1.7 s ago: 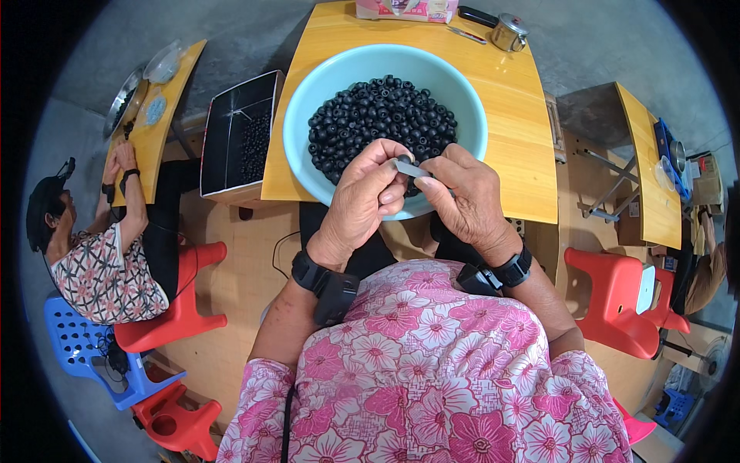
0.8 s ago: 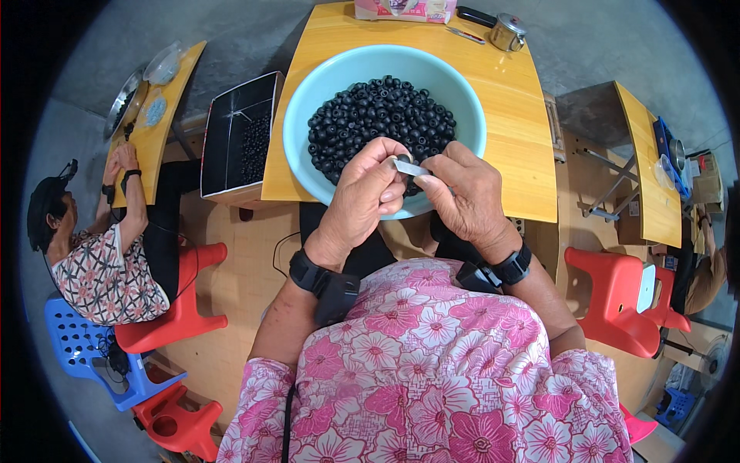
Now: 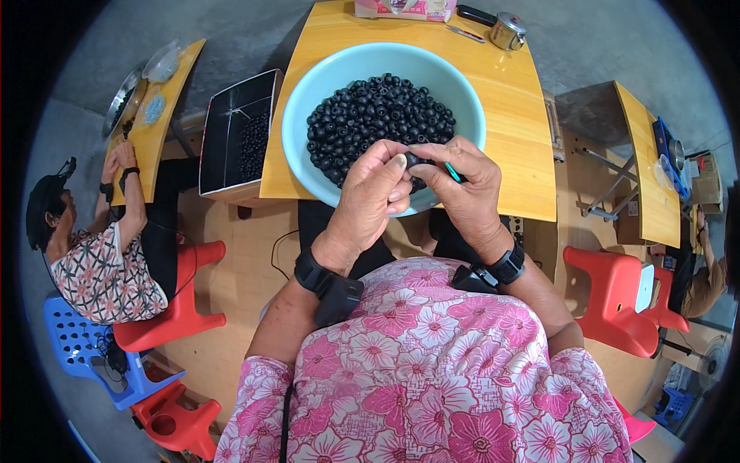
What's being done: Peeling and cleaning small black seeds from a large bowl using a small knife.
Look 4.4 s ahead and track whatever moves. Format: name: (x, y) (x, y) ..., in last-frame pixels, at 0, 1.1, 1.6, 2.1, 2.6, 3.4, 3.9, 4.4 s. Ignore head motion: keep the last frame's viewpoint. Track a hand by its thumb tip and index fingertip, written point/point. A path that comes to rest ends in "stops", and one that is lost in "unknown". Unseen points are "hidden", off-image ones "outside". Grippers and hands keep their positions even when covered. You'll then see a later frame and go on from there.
small knife with green handle: (449, 169) (427, 174) (424, 170) (544, 152) (629, 231) (570, 220) (523, 206) (520, 202)
handful of black seeds: (412, 162) (407, 159) (407, 160) (441, 211) (516, 245) hidden hidden hidden
left hand: (402, 156)/(410, 156) (394, 151)/(407, 151) (396, 153)/(408, 153) (443, 182)/(458, 193) (527, 228)/(528, 234) (485, 257)/(497, 255) (403, 167)/(414, 149) (409, 163)/(418, 153)
right hand: (416, 173)/(418, 149) (427, 185)/(432, 173) (426, 179)/(432, 168) (544, 168)/(532, 167) (627, 239)/(607, 229) (566, 229)/(547, 228) (525, 219)/(507, 221) (522, 213)/(504, 218)

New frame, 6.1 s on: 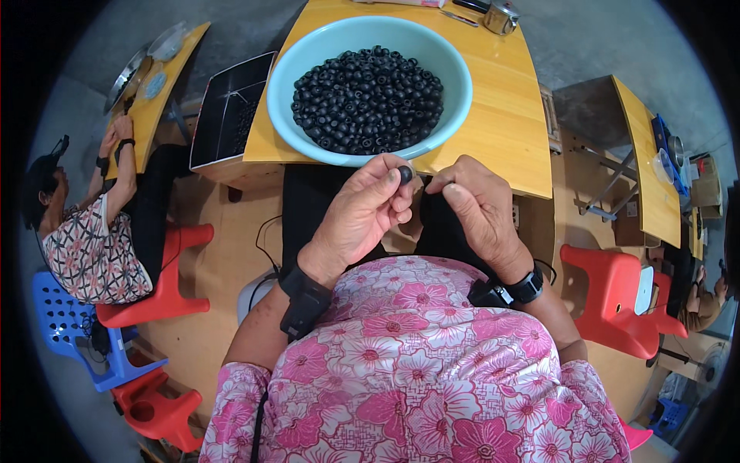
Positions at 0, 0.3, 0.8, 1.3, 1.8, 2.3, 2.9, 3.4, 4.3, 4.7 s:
small knife with green handle: (437, 176) (422, 190) (426, 196) (427, 192) (427, 191) (429, 189) (470, 182) (459, 195) (433, 190) (431, 187)
handful of black seeds: (405, 175) (412, 177) (417, 180) (418, 180) (417, 180) (419, 179) (420, 180) (423, 180) (417, 177) (415, 176)
left hand: (391, 170)/(407, 172) (399, 175)/(415, 169) (404, 176)/(420, 175) (407, 179)/(423, 178) (407, 179)/(423, 175) (408, 177)/(424, 172) (411, 176)/(423, 180) (413, 175)/(427, 177) (402, 177)/(420, 176) (403, 174)/(420, 173)
right hand: (450, 188)/(440, 185) (428, 205)/(432, 198) (428, 209)/(437, 198) (430, 207)/(440, 195) (430, 207)/(442, 195) (430, 202)/(442, 190) (436, 185)/(439, 168) (432, 196)/(431, 172) (430, 201)/(438, 191) (428, 200)/(438, 189)

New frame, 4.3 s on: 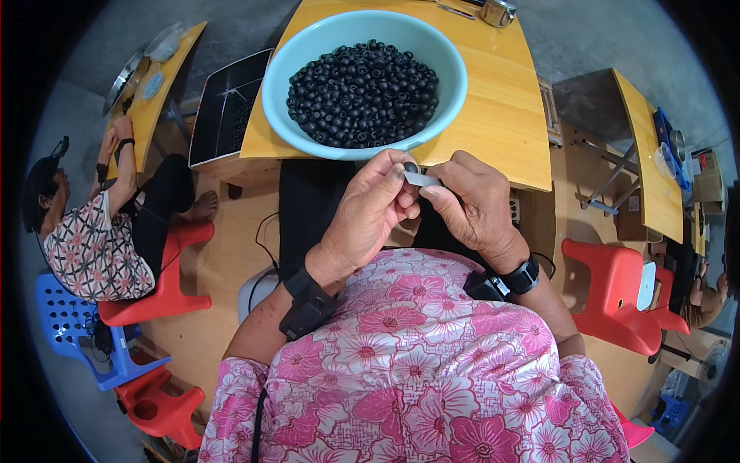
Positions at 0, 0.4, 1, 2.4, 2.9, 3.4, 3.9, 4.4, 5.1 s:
small knife with green handle: (427, 181) (425, 178) (431, 154) (454, 177) (456, 178) (450, 184) (447, 173) (422, 187) (423, 189)
handful of black seeds: (410, 168) (409, 166) (410, 175) (418, 170) (417, 180) (415, 184) (407, 177) stops
left hand: (395, 168)/(413, 167) (396, 164)/(414, 164) (401, 168)/(418, 175) (405, 174)/(411, 171) (398, 171)/(417, 180) (404, 182)/(418, 179) (397, 172)/(411, 173) (394, 179)/(410, 174) (397, 181)/(410, 178)
right hand: (424, 192)/(433, 182) (421, 190)/(432, 180) (431, 171)/(440, 173) (424, 182)/(421, 160) (426, 189)/(417, 167) (429, 190)/(412, 171) (439, 183)/(433, 170) (426, 200)/(430, 186) (428, 201)/(433, 190)

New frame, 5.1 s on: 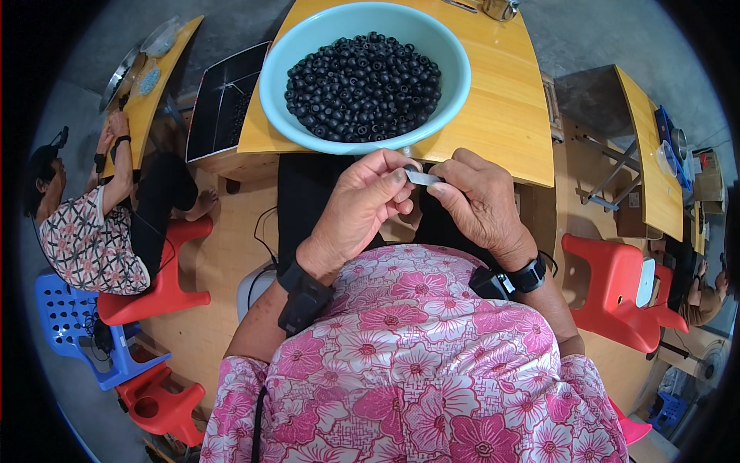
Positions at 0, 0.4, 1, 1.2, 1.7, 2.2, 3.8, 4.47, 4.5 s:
small knife with green handle: (427, 179) (437, 159) (460, 179) (459, 179) (436, 175) (428, 179) (465, 184) (435, 178) (435, 177)
handful of black seeds: (410, 169) (421, 189) (425, 178) (426, 179) (410, 170) (414, 169) (422, 172) (419, 164) (420, 164)
left hand: (400, 171)/(413, 168) (409, 184)/(422, 183) (409, 178)/(426, 166) (406, 182)/(429, 174) (400, 169)/(412, 166) (406, 171)/(417, 166) (409, 172)/(421, 175) (409, 164)/(420, 162) (409, 164)/(421, 163)
right hand: (432, 192)/(437, 181) (444, 177)/(449, 175) (424, 195)/(422, 162) (424, 198)/(423, 166) (440, 188)/(440, 177) (431, 193)/(439, 180) (434, 185)/(432, 170) (438, 187)/(445, 175) (437, 187)/(444, 175)

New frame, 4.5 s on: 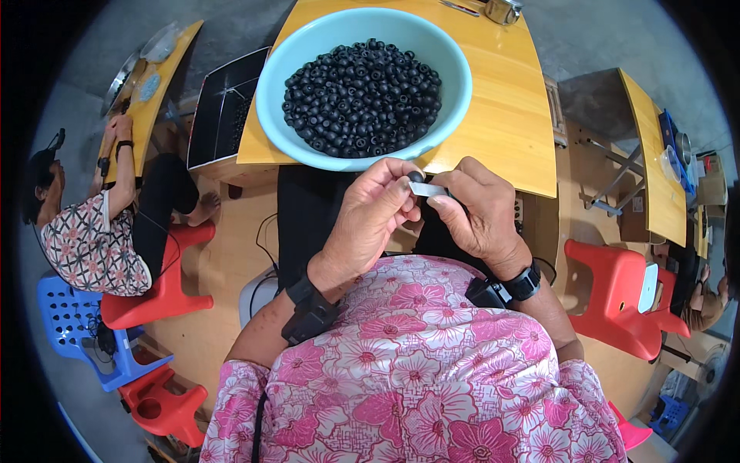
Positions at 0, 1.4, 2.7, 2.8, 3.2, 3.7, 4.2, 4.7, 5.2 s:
small knife with green handle: (431, 190) (455, 152) (438, 116) (433, 109) (397, 70) (392, 76) (396, 71) (424, 90) (419, 94)
handful of black seeds: (415, 177) (382, 173) hidden hidden hidden hidden hidden hidden hidden
handful of black seeds: hidden hidden hidden hidden hidden hidden (376, 108) (379, 88) (382, 92)
left hand: (404, 178)/(417, 175) (374, 155)/(401, 158) (363, 130)/(365, 121) (363, 128)/(366, 121) (364, 123)/(366, 115) (366, 131)/(370, 116) (375, 117)/(374, 103) (379, 98)/(381, 77) (379, 102)/(382, 82)
right hand: (433, 201)/(440, 188) (460, 164)/(458, 164) (442, 125)/(443, 125) (440, 119)/(438, 121) (406, 79)/(403, 92) (399, 86)/(396, 97) (398, 83)/(394, 88) (397, 91)/(397, 86) (393, 99)/(394, 91)

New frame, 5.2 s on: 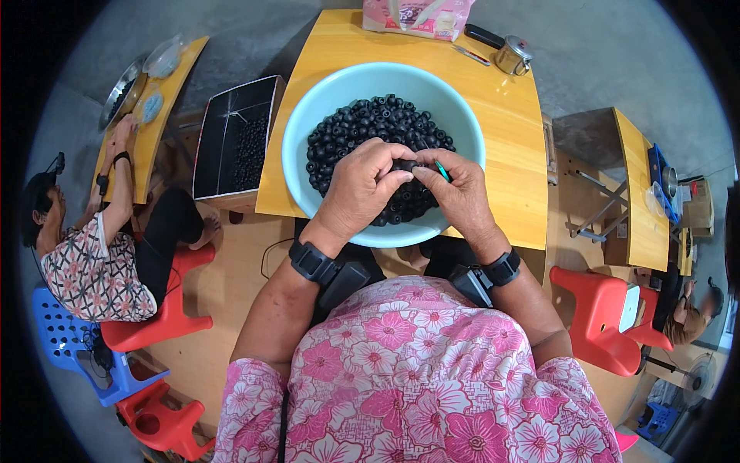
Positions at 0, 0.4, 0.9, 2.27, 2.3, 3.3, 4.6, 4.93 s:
small knife with green handle: (441, 169) (450, 169) (449, 169) (450, 167) (446, 162) (409, 162) (415, 144) (449, 157)
handful of black seeds: (407, 166) (414, 165) (414, 167) (409, 161) (406, 159) (400, 151) stops
left hand: (404, 177)/(409, 158) (404, 174)/(406, 158) (410, 170)/(413, 162) (406, 161)/(411, 164) (404, 158)/(410, 162) (394, 143)/(406, 156) (393, 141)/(401, 158) (392, 137)/(404, 154)
right hand: (417, 173)/(416, 162) (422, 174)/(423, 164) (416, 180)/(426, 173) (423, 170)/(426, 159) (426, 166)/(428, 157) (415, 170)/(420, 169) (422, 154)/(427, 161) (424, 160)/(428, 150)

